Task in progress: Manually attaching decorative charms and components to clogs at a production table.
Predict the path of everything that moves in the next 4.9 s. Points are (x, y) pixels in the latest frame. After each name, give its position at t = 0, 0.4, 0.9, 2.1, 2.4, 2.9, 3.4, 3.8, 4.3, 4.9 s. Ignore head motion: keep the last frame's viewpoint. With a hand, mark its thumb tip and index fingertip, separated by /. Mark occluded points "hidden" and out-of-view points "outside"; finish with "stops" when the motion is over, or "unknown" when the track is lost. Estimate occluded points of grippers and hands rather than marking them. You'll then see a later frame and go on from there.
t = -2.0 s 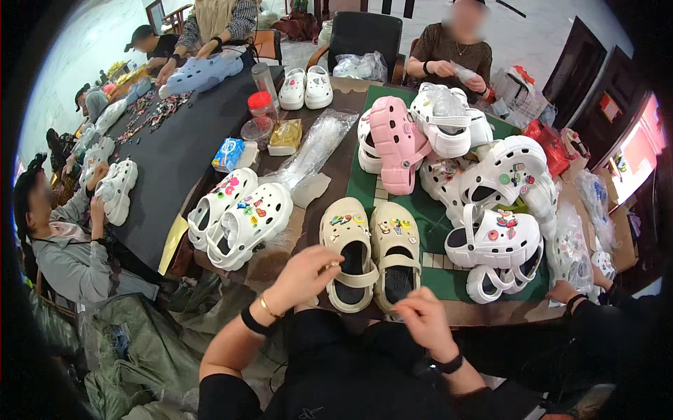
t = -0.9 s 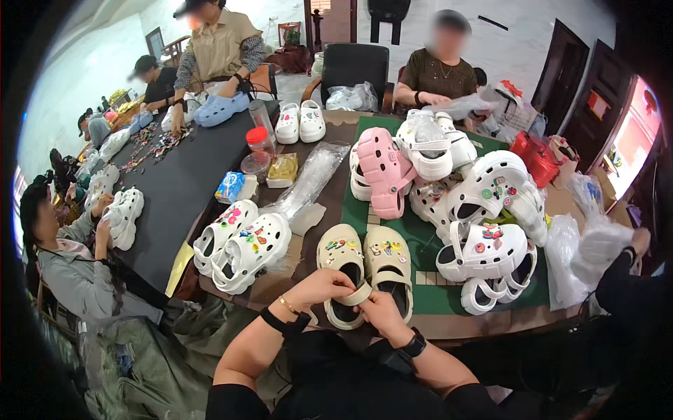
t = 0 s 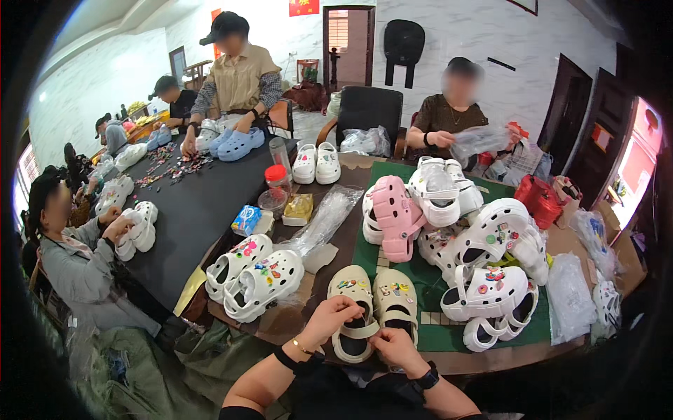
thin clear plastic loop fastener: (368, 327) (372, 324) (390, 328) hidden hidden hidden (389, 308) (384, 315) (378, 328) (382, 331)
left hand: (359, 311)/(360, 309) (360, 304)/(363, 304) (362, 256)/(368, 258) (398, 305)/(400, 307) (399, 306)/(403, 304) (400, 305)/(400, 302) (385, 308)/(386, 304) (380, 311)/(382, 310) (367, 321)/(369, 319) (368, 322)/(367, 320)
right hand: (371, 338)/(372, 344) (376, 339)/(375, 342) (424, 343)/(426, 341) (391, 336)/(388, 329) (398, 332)/(396, 329) (407, 330)/(407, 323) (395, 313)/(399, 306) (515, 285)/(509, 284) (542, 230)/(536, 230) (482, 335)/(482, 328)

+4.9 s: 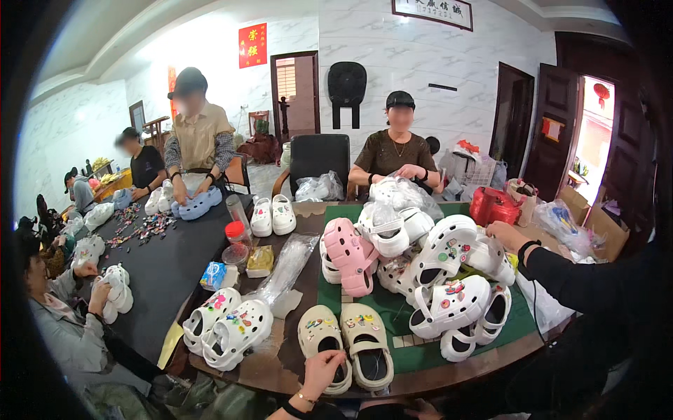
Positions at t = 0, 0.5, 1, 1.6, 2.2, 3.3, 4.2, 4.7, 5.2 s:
thin clear plastic loop fastener: (357, 362) (360, 357) hidden hidden (351, 343) (351, 337) (346, 344) stops
left hand: (342, 356)/(342, 354) (343, 351)/(342, 349) (354, 345)/(354, 345) (345, 352)/(347, 353) (348, 346)/(350, 343) (345, 344)/(346, 342) stops
right hand: (465, 346)/(464, 341) (406, 406)/(407, 401) (420, 412)/(413, 408) (415, 419)/(419, 413) (356, 354)/(355, 341) (358, 334)/(355, 331) (353, 340)/(348, 341) stops

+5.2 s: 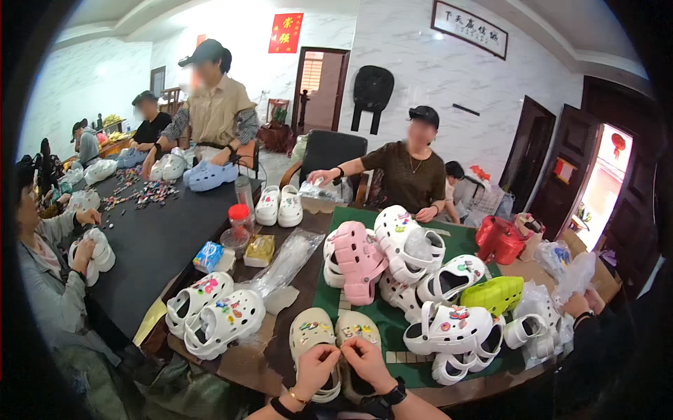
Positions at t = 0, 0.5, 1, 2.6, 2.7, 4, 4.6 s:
beige clog with charms (left foot): (314, 346) (314, 346) (314, 346) (467, 241) (466, 247) (453, 263) (453, 263)
beige clog with charms (right foot): (359, 349) (359, 349) (359, 349) (470, 283) (468, 285) (487, 286) (487, 286)
white clog with pink flower charms: (197, 299) (197, 299) (197, 299) (197, 299) (197, 299) (217, 283) (313, 356)
white clog with blue charms and stuffing: (225, 323) (225, 323) (225, 323) (225, 323) (225, 323) (246, 315) (360, 356)
left hand: (338, 352)/(338, 352) (343, 354)/(341, 351) (344, 361)/(340, 359) (273, 362)/(267, 352) (262, 358)/(256, 347) (206, 317)/(198, 312) (286, 353)/(287, 343)
right hand: (344, 349)/(344, 348) (350, 348)/(349, 347) (349, 356)/(347, 356) (492, 270)/(504, 267) (492, 268)/(502, 267) (454, 340)/(454, 336) (385, 365)/(389, 350)

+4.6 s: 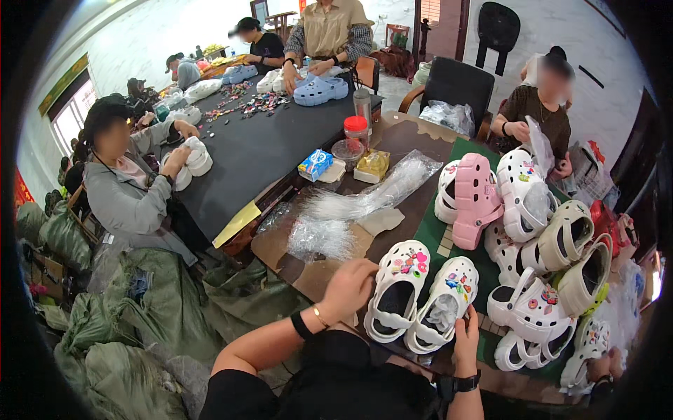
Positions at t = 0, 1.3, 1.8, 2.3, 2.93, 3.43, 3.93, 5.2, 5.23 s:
thin clear plastic loop fastener: hidden hidden (326, 204) (384, 232) (369, 261) (439, 362) (443, 335) (399, 349) (399, 349)
left hand: (371, 279)/(376, 269) (355, 235)/(353, 236) (326, 211)/(325, 212) (379, 239)/(377, 238) (370, 240)/(364, 212) (369, 236)/(363, 209) (386, 305)/(392, 287) (394, 351)/(399, 346) (394, 350)/(398, 346)
right hand: (459, 321)/(469, 306) (460, 322)/(470, 306) (459, 322)/(469, 307) (385, 247)/(389, 228) (373, 262)/(372, 259) (450, 360)/(444, 360) (445, 342)/(449, 333) (397, 353)/(387, 355) (397, 353)/(387, 354)

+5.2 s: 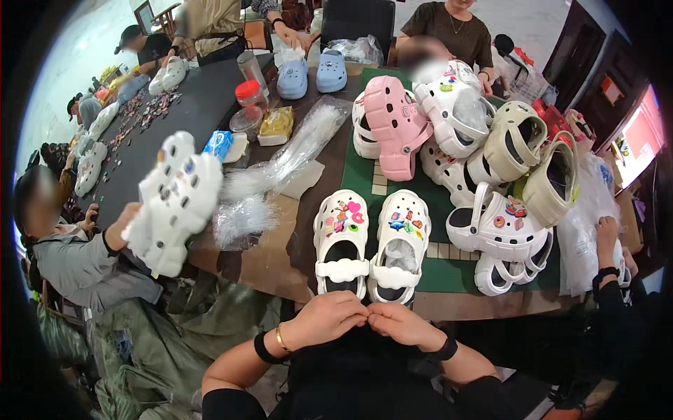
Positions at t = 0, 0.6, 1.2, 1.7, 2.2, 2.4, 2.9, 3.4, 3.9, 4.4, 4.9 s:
thin clear plastic loop fastener: (368, 315) (363, 303) (350, 290) (357, 270) (369, 283) (386, 293) (419, 275) (421, 276) (415, 278) (412, 268) (393, 245)
left hand: (362, 320)/(364, 314) (335, 287)/(334, 282) (323, 266)/(322, 260) (357, 254)/(348, 259) (332, 225)/(337, 230) (354, 231)/(357, 236) (404, 260)/(402, 258) (407, 270)/(400, 271) (403, 272)/(399, 272) (402, 264)/(399, 262) (386, 250)/(386, 252)
right hand: (368, 319)/(360, 323) (390, 319)/(384, 328) (377, 304)/(373, 316) (359, 279)/(351, 290) (402, 318)/(396, 325) (427, 318)/(424, 320) (409, 288)/(414, 294) (414, 283)/(420, 287) (415, 287)/(419, 284) (424, 283)/(429, 275) (410, 242)/(403, 230)

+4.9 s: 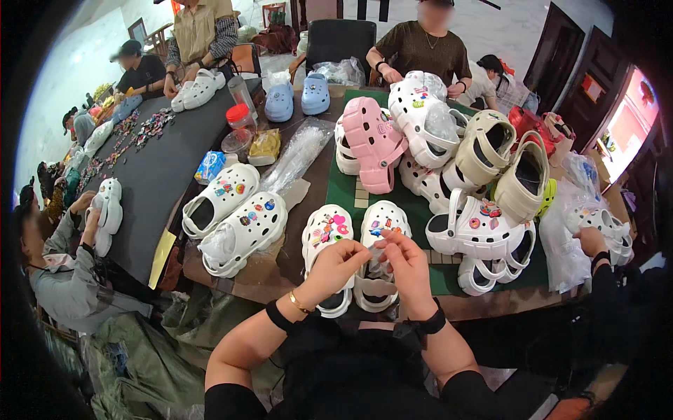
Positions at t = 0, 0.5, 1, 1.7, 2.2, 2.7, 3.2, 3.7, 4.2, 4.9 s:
thin clear plastic loop fastener: (373, 250) (370, 248) (364, 250) (362, 249) (361, 249) (360, 251) (362, 252) (360, 253) (356, 257) (358, 259)
left hand: (367, 255)/(368, 257) (365, 246)/(368, 241) (360, 248)/(359, 243) (352, 256)/(356, 250) (353, 257)/(354, 250) (355, 258)/(354, 253) (355, 258)/(354, 253) (356, 260)/(357, 251) (350, 260)/(348, 244) (354, 264)/(352, 254)
right hand: (389, 247)/(382, 237) (367, 254)/(362, 261) (363, 259)/(364, 259) (371, 251)/(365, 251) (369, 253)/(366, 250) (366, 255)/(364, 250) (369, 254)/(367, 249) (366, 258)/(364, 256) stops

